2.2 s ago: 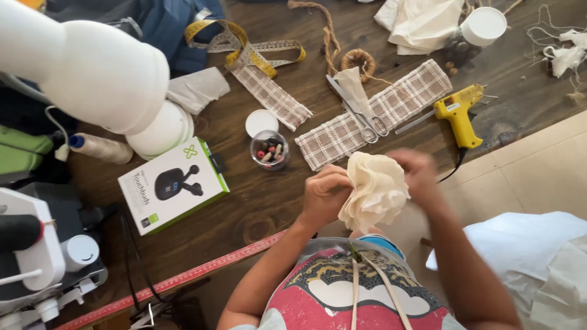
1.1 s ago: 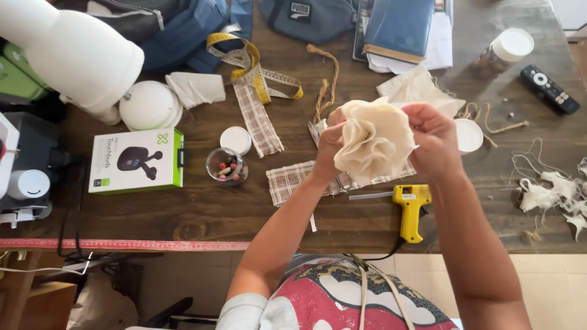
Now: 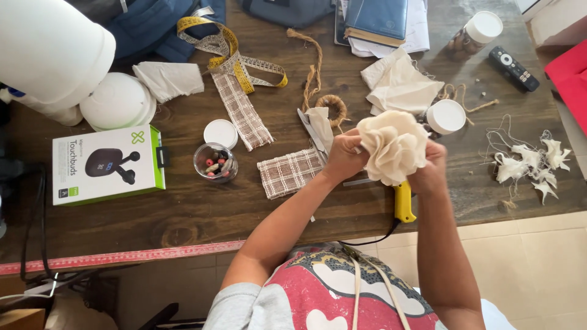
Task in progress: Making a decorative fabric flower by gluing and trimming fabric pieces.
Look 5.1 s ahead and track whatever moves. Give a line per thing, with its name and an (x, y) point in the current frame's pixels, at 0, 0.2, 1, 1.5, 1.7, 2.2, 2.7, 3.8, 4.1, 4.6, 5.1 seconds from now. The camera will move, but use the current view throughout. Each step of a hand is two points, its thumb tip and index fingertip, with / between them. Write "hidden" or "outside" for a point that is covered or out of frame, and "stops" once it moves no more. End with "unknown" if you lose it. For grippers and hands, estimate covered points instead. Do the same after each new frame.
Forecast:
cream fabric flower: (393, 147) (383, 157) (379, 156) (382, 164) (381, 169) (372, 176) (375, 179) (361, 151) (378, 161) (385, 158) (378, 169)
left hand: (385, 149)/(380, 149) (379, 153)/(376, 151) (378, 156)/(377, 156) (378, 169)/(377, 163) (375, 174)/(376, 167) (370, 176)/(369, 168) (374, 181)/(371, 174) (357, 157)/(355, 145) (375, 163)/(371, 155) (379, 165)/(377, 163) (371, 177)/(367, 177)
right hand: (411, 149)/(415, 133) (386, 179)/(394, 138) (383, 172)/(384, 163) (377, 197)/(382, 197) (378, 189)/(406, 146) (411, 206)/(417, 207) (422, 205)/(429, 206) (459, 237)/(475, 226) (376, 178)/(377, 174) (380, 171)/(379, 170) (380, 185)/(378, 196)

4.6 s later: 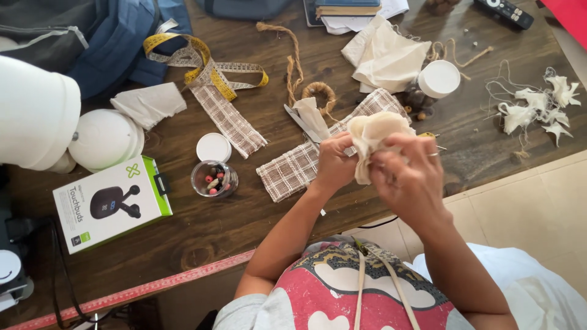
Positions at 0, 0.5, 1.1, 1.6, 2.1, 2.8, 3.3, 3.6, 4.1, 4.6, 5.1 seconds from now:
cream fabric flower: (378, 142) (373, 155) (373, 167) (372, 160) (374, 163) (376, 186) (380, 198) (379, 204) (392, 205) (392, 195) (382, 200)
left hand: (374, 149)/(371, 148) (369, 162)/(365, 163) (370, 171)/(371, 165) (367, 167)/(364, 165) (366, 174)/(358, 174) (364, 186)/(356, 186) (382, 196)/(376, 192) (384, 205)/(379, 197) (390, 199)/(382, 194) (384, 192)/(378, 191) (382, 195)/(376, 191)
right hand: (375, 159)/(373, 158) (377, 174)/(377, 185) (401, 172)/(398, 169) (363, 191)/(364, 196) (370, 176)/(368, 169) (395, 189)/(400, 190) (379, 197)/(388, 185) (383, 207)/(391, 201) (420, 208)/(425, 195) (397, 196)/(393, 193) (390, 202)/(385, 203)

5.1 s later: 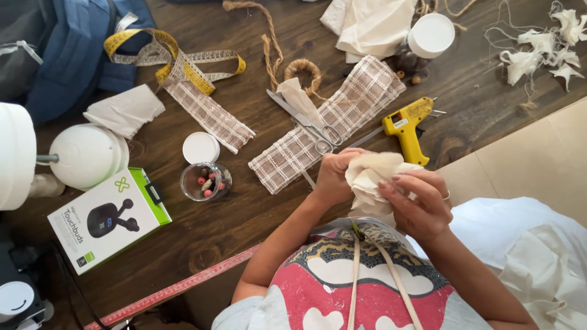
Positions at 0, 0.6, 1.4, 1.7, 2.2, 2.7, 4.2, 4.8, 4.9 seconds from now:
cream fabric flower: (378, 183) (358, 183) (360, 168) (381, 89) (372, 79) (372, 91) (384, 89) (387, 89) (388, 87)
left hand: (378, 176)/(372, 173) (357, 185)/(355, 177) (357, 167)/(355, 163) (376, 95)/(371, 93) (354, 72)/(354, 65) (366, 81)/(366, 76) (385, 95)/(383, 91) (387, 96)/(387, 93) (387, 94)/(388, 92)
right hand: (385, 187)/(380, 188) (363, 204)/(371, 201) (366, 178)/(372, 170) (395, 91)/(400, 83) (377, 83)/(375, 71) (376, 105)/(377, 83) (392, 93)/(405, 76) (391, 94)/(404, 77) (391, 95)/(406, 72)

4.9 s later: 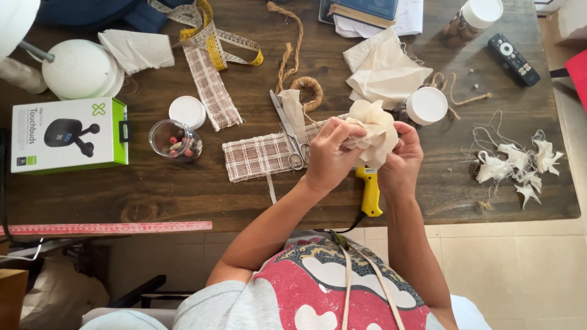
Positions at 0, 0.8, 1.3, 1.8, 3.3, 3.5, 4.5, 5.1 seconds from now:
cream fabric flower: (371, 132) (373, 137) (363, 139) (356, 141) (329, 129) (325, 135) (315, 145) (313, 145)
small folded plaid fabric piece: hidden hidden hidden hidden (318, 145) (322, 143) (338, 137) (338, 141)
long plaid fabric strip: (295, 149) (295, 149) (295, 149) (295, 149) (261, 146) (266, 147) stops
left hand: (365, 136)/(365, 133) (349, 140)/(339, 116) (354, 169)/(352, 130) (364, 174)/(345, 124) (222, 140)/(228, 145) (240, 143)/(241, 146) (316, 150)/(315, 140) (319, 150)/(315, 138)
right hand: (373, 142)/(393, 128) (375, 135)/(394, 123) (377, 137)/(395, 131) (368, 139)/(389, 133) (337, 131)/(347, 128) (338, 136)/(347, 136) (330, 151)/(343, 144) (342, 146)/(342, 142)

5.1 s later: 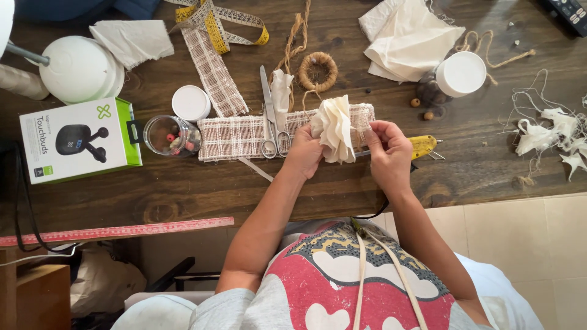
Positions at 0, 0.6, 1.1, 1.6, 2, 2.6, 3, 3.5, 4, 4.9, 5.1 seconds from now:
cream fabric flower: (334, 129) (334, 130) (339, 127) (349, 123) (355, 122) (355, 123) (355, 123) (356, 124) (356, 123) (314, 80) (272, 52)
left hand: (341, 134)/(336, 121) (341, 135)/(335, 123) (343, 135)/(337, 117) (350, 132)/(344, 111) (353, 130)/(345, 115) (352, 132)/(346, 116) (352, 134)/(345, 117) (352, 134)/(346, 116) (353, 134)/(347, 117) (309, 92)/(303, 74) (268, 51)/(263, 46)
right hand: (367, 129)/(367, 124) (369, 133)/(369, 125) (373, 131)/(370, 124) (373, 131)/(372, 125) (410, 129)/(412, 123) (410, 140)/(413, 136) (399, 138)/(397, 132) (402, 134)/(400, 128) (409, 113)/(411, 100) (422, 150)/(426, 146) (390, 183)/(411, 178)

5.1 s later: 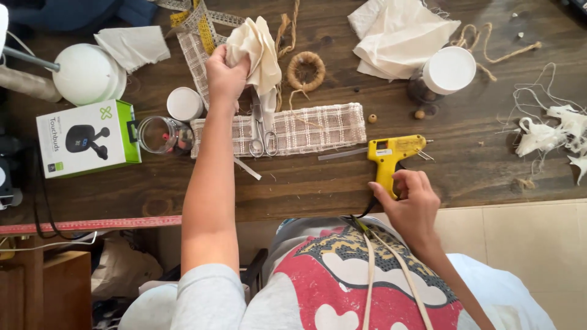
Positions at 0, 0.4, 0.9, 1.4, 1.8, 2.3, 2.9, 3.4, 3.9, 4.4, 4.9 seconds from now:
small wooden bead: (372, 118) (372, 118) (371, 119) (366, 131) (391, 139) (405, 166) (410, 176) (412, 185) (407, 185) (405, 188) (415, 199)
small folded plaid fabric piece: (344, 125) (349, 121) (299, 129) (283, 147) stops
yellow hot glue gun: (390, 156) (405, 155) (405, 162) stops
short thin twine strand: (296, 93) (296, 93) (296, 93) (288, 90) (320, 113) (379, 157) (394, 167) (397, 170) (396, 171) (395, 167) (391, 182)
left hand: (249, 54)/(246, 49) (361, 133)/(357, 116) (295, 139)/(288, 132) (296, 99)/(284, 91) (337, 106)/(341, 105) (377, 159)/(380, 157) (384, 167)/(393, 165) (390, 174)/(393, 172) (389, 176)/(390, 176) (386, 174)/(399, 170) (389, 186)/(394, 165)
right hand: (374, 185)/(395, 180) (391, 178)/(398, 175) (373, 132)/(378, 116) (378, 138)/(380, 128) (378, 158)/(385, 142) (388, 169)/(406, 155) (405, 176)/(414, 164) (404, 180)/(419, 169) (398, 179)/(414, 169) (392, 183)/(408, 171) (388, 191)/(404, 177)

